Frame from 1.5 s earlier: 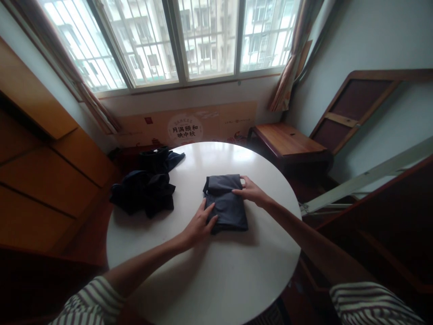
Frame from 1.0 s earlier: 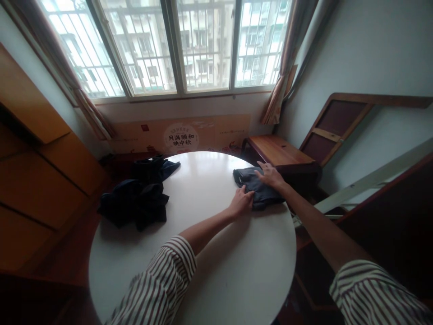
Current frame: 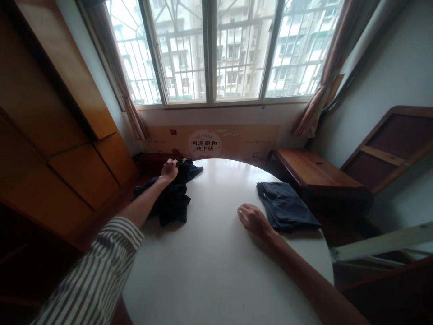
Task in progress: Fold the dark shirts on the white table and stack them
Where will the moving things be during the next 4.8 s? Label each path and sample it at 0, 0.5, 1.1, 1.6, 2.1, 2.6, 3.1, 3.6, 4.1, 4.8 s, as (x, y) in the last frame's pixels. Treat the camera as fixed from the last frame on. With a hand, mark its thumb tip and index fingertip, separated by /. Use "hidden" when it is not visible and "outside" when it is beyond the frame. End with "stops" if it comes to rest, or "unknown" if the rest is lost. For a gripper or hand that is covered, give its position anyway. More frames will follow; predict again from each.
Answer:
black polo shirt with striped sleeve: (178, 172) (227, 202) (229, 205) (231, 230) (227, 242) (213, 231) (223, 248) (220, 232) (223, 209) (224, 196)
left hand: (184, 164)/(186, 165) (233, 245)/(241, 230) (221, 233)/(228, 219) (222, 265)/(225, 258) (214, 219)/(215, 215) (193, 193)/(187, 196) (161, 205)/(177, 195) (189, 204)/(195, 204) (193, 175)/(194, 175) (206, 214)/(204, 212)
right hand: (237, 212)/(235, 214) (247, 204)/(250, 192) (255, 206)/(252, 197) (252, 205)/(247, 198) (247, 216)/(242, 213) (257, 230)/(242, 218) (288, 232)/(274, 214) (247, 220)/(251, 208) (276, 193)/(274, 192) (243, 223)/(240, 222)

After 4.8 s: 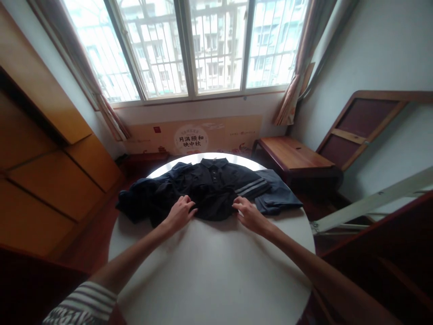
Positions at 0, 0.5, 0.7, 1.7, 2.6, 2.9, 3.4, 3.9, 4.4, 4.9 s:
black polo shirt with striped sleeve: (214, 190) (216, 216) (215, 220) (216, 222) (217, 228) (218, 221) (222, 216) (223, 217) (222, 213) (219, 211)
left hand: (198, 210)/(196, 207) (204, 207)/(202, 195) (203, 225)/(201, 216) (202, 224)/(197, 217) (206, 189)/(209, 186) (211, 179)/(208, 172) (211, 175)/(207, 169) unknown
right hand: (234, 213)/(232, 212) (239, 206)/(237, 201) (241, 216)/(240, 214) (249, 222)/(233, 212) (227, 191)/(222, 187) (214, 180)/(213, 174) (234, 168)/(239, 166) (252, 154)/(253, 155) (248, 190)/(249, 189) (284, 257)/(265, 250)

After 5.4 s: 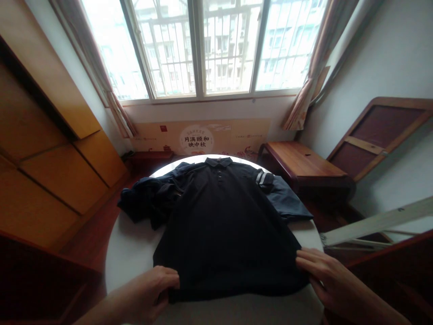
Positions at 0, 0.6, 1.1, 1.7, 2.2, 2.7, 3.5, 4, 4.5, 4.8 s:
black polo shirt with striped sleeve: (223, 226) (224, 228) (225, 226) (227, 224) (227, 224) (227, 224) (221, 231) (219, 235) (219, 226) (220, 226)
left hand: (161, 298)/(174, 303) (181, 181)/(179, 180) (169, 160)/(166, 161) (212, 179)/(208, 172) (205, 173)/(201, 167) (212, 179)/(210, 175) (171, 283)/(187, 283) (220, 240)/(220, 241) (237, 243)/(240, 222) (237, 243)/(240, 221)
right hand: (310, 271)/(303, 277) (180, 276)/(171, 253) (180, 279)/(170, 253) outside/(161, 287) (213, 260)/(205, 236) (223, 266)/(214, 246) (300, 291)/(280, 291) (279, 193)/(276, 194) (258, 173)/(262, 171) (242, 175)/(245, 176)

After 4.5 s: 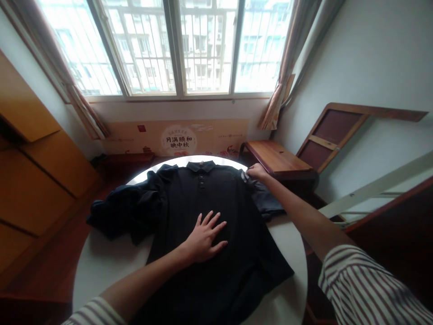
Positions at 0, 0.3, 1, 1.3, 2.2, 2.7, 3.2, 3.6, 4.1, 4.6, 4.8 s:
right hand: (242, 173)/(245, 171) (227, 175)/(230, 176) (228, 167)/(225, 164) (216, 171)/(216, 168) (272, 298)/(254, 268) (260, 296)/(257, 293) (164, 283)/(153, 258) (166, 280)/(155, 257) (165, 281)/(155, 257) (165, 281)/(154, 263) (166, 283)/(153, 264)

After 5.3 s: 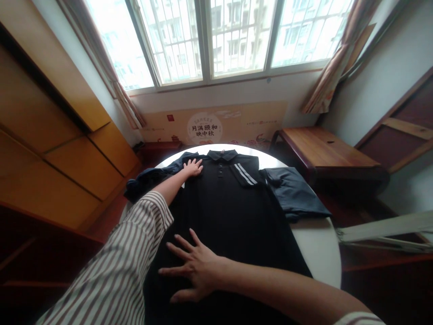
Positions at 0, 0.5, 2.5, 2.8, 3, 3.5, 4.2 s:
black polo shirt with striped sleeve: (223, 222) (223, 222) hidden (229, 198) (227, 196) (228, 194) (228, 189)
left hand: (204, 167)/(203, 162) (174, 323)/(190, 283) unknown
right hand: (176, 305)/(159, 276) outside/(274, 312) unknown

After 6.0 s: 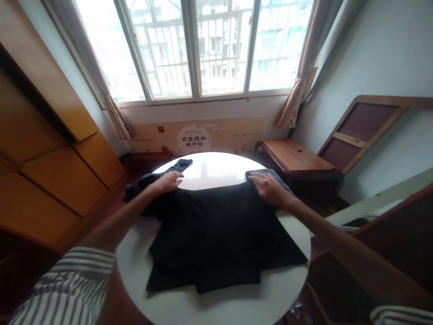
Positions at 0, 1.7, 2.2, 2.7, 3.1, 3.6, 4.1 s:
black polo shirt with striped sleeve: (223, 237) (242, 226) (243, 221) (248, 234) (248, 232) (251, 227) (252, 224)
left hand: (188, 183)/(190, 180) (297, 248)/(286, 213) (298, 242)/(307, 239) (244, 197)/(241, 191) (244, 187)/(240, 185) (248, 180)/(244, 173) (245, 193)/(248, 188)
right hand: (251, 185)/(244, 179) (245, 193)/(243, 190) (247, 183)/(246, 184) (260, 222)/(263, 214) (269, 225)/(272, 224) (282, 215)/(280, 207) (282, 235)/(282, 216)

